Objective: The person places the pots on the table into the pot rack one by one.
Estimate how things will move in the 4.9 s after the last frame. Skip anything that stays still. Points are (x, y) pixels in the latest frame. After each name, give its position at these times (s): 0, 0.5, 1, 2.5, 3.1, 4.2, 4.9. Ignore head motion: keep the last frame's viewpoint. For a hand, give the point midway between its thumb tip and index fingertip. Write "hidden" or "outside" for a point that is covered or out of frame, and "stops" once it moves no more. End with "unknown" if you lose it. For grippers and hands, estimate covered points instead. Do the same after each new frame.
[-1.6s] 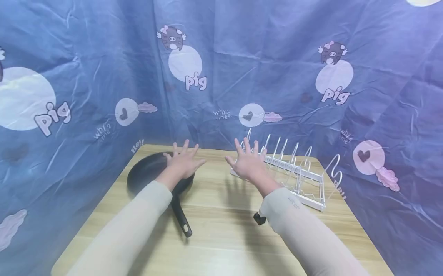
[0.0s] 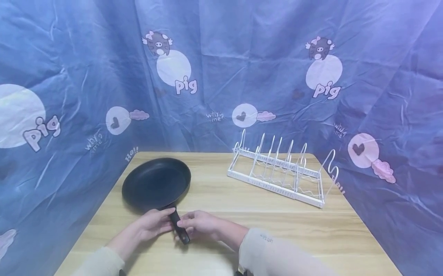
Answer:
black frying pan: (157, 185) (158, 184) (158, 182) (167, 151) (179, 139) (192, 127) (218, 117)
left hand: (177, 214) (177, 213) (180, 208) (192, 186) (193, 178) (204, 167) (220, 162)
right hand: (179, 226) (173, 236) (177, 234) (190, 214) (195, 203) (205, 191) (215, 183)

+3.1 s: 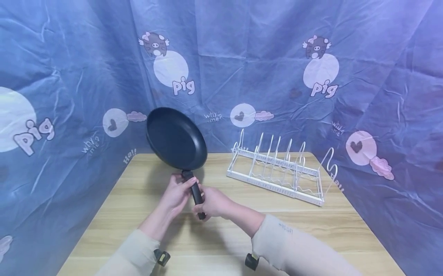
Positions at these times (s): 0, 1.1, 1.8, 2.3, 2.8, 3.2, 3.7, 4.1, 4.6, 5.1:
black frying pan: (177, 140) (190, 127) (217, 117) (238, 113) (248, 123) (250, 130) (250, 139) (250, 143) (249, 147) (248, 147)
left hand: (192, 179) (203, 168) (220, 162) (235, 157) (244, 163) (248, 168) (249, 173) (249, 175) (248, 178) (248, 179)
right hand: (195, 204) (205, 192) (214, 184) (227, 177) (235, 183) (239, 188) (241, 191) (241, 194) (241, 195) (242, 198)

